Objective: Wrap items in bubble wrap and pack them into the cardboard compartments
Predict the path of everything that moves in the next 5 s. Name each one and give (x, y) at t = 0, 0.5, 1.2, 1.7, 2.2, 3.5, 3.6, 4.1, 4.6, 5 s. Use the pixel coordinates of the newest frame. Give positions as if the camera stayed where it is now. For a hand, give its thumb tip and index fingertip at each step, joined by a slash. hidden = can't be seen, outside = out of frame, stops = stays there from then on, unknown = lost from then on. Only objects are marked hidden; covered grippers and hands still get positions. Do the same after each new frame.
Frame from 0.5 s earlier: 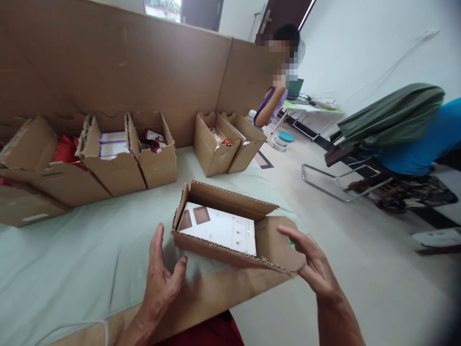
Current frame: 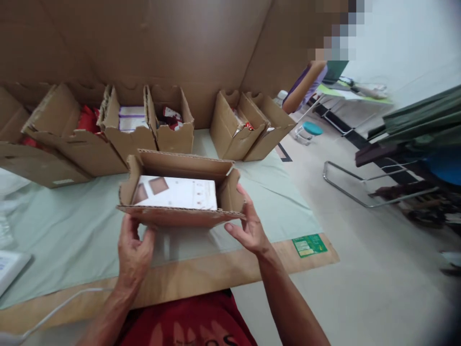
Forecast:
cardboard compartment with white carton: (181, 194) (170, 194) (158, 159) stops
clear bubble wrap sheet: hidden hidden hidden hidden hidden outside outside outside (122, 224) (166, 223)
left hand: (158, 223)/(147, 207) (148, 223)/(138, 212) (143, 234)/(115, 216) (150, 228)/(138, 206) (152, 245)/(156, 225) (162, 245)/(160, 228) (161, 244)/(159, 227) (157, 244)/(157, 227) (150, 259)/(158, 249) (155, 239)/(159, 225)
right hand: (229, 223)/(238, 186) (183, 206)/(169, 189) (214, 206)/(212, 191) (206, 197)/(205, 193) (63, 212)/(55, 214) (4, 204)/outside outside outside (144, 206)/(151, 204) (188, 219)/(182, 209)

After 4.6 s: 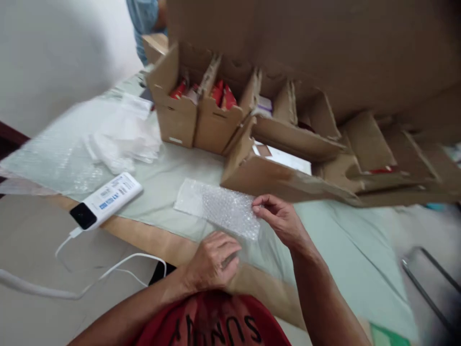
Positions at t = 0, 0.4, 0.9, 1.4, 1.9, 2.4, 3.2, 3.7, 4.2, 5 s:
clear bubble wrap sheet: (218, 209) (251, 228) (247, 234) (239, 226) (257, 271) (257, 260) (251, 240) (246, 238) (259, 248) (243, 237)
left hand: (235, 257)/(244, 252) (240, 240)/(246, 228) (225, 240)/(229, 225) (212, 224)/(211, 212) (228, 226)/(218, 233) (233, 241)/(225, 221) (240, 242)/(241, 220) (238, 245)/(239, 222) (232, 252)/(222, 219) (216, 235)/(212, 213)
right hand: (251, 206)/(251, 206) (272, 237)/(267, 222) (275, 250)/(272, 235) (269, 234)/(267, 223) (302, 248)/(293, 267) (311, 263)/(283, 256) (263, 255)/(264, 233) (285, 283)/(270, 266) (307, 271)/(293, 265) (276, 241)/(278, 234)

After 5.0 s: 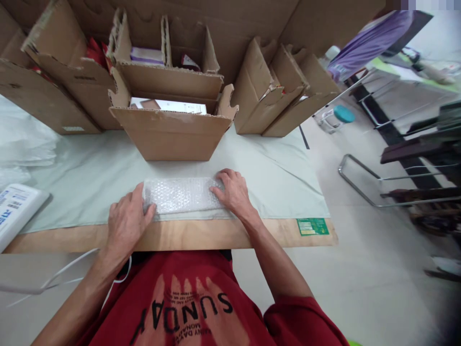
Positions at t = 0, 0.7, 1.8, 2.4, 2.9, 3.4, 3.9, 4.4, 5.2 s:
clear bubble wrap sheet: (181, 195) (195, 215) (186, 194) (185, 197) (183, 200) (204, 191) (218, 112) (217, 115) (216, 121)
left hand: (151, 203)/(143, 185) (170, 219)/(192, 210) (177, 202)/(173, 183) (173, 198)/(173, 189) (182, 204)/(185, 196) (187, 215)/(183, 185) (183, 208)/(191, 200) (182, 206)/(190, 199) (152, 133)/(130, 111)
right hand: (213, 187)/(215, 181) (209, 239)/(211, 214) (199, 218)/(190, 209) (194, 206)/(189, 198) (191, 210)/(185, 203) (217, 183)/(213, 181) (224, 103)/(227, 108) (217, 116)/(214, 119) (215, 148)/(223, 117)

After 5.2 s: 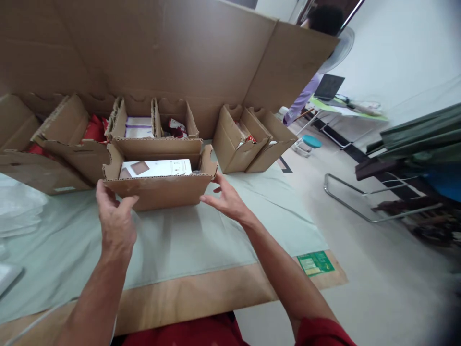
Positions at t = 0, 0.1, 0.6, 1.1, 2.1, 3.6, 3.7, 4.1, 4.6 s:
cardboard compartment with white carton: (159, 175) (161, 177) (137, 195) (171, 228) (234, 175) (211, 130) stops
cardboard compartment with dark red snack pouch: (176, 122) (176, 122) (176, 122) (176, 122) (176, 122) (177, 139) (178, 143) (226, 242) (184, 176)
clear bubble wrap sheet: (198, 174) (198, 175) (193, 196) (215, 248) hidden hidden hidden hidden hidden
left hand: (139, 192)/(118, 174) (144, 195)/(131, 182) (123, 229)/(110, 216) unknown
right hand: (199, 197)/(204, 168) (196, 194)/(201, 168) (195, 223)/(200, 193) (207, 273)/(224, 232) (228, 201)/(275, 191) (191, 157)/(189, 156) (194, 162)/(191, 162) (281, 263)/(280, 226) (213, 195)/(214, 189)

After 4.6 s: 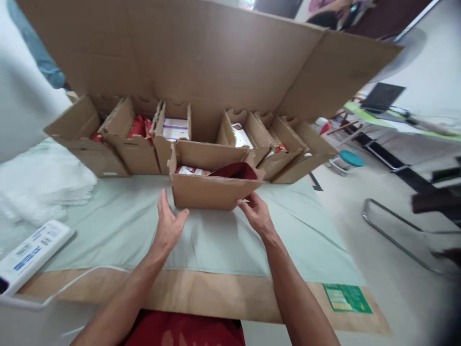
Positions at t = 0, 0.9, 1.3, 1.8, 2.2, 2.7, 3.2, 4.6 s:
clear bubble wrap sheet: hidden (62, 186) (75, 193) (207, 242) (213, 253) (203, 253) (203, 251) (208, 242)
right hand: (237, 199)/(237, 193) (100, 192)/(89, 192) (112, 201)/(113, 197) (248, 234)/(250, 231) (246, 228)/(240, 220) (212, 254)/(209, 232) (254, 294)/(235, 278) (247, 248)/(254, 232)

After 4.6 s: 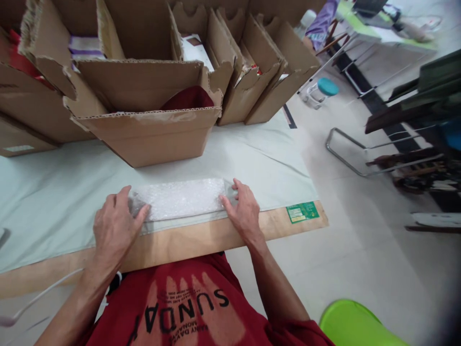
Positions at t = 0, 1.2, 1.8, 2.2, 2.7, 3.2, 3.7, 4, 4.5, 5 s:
cardboard compartment with dark red snack pouch: (148, 113) (148, 113) (148, 113) (148, 113) (148, 113) (148, 113) (148, 113) (156, 117) (159, 117) (156, 143)
clear bubble wrap sheet: (181, 199) (154, 202) (160, 198) (157, 205) (152, 200) (160, 221) (212, 145) (210, 49) (158, 126) (166, 145)
left hand: (144, 202)/(131, 189) (152, 226)/(156, 216) (152, 208)/(144, 193) (145, 230)/(151, 222) (140, 214)/(132, 199) (156, 220)/(159, 208) (128, 156)/(98, 111) (122, 149)/(129, 139) (125, 151)/(130, 139) unknown
right hand: (222, 194)/(229, 178) (173, 218)/(173, 208) (172, 226)/(161, 216) (166, 220)/(161, 218) (165, 212)/(159, 207) (168, 226)/(170, 194) (214, 144)/(213, 138) (220, 46)/(213, 34) (166, 121)/(154, 126) (218, 125)/(220, 104)

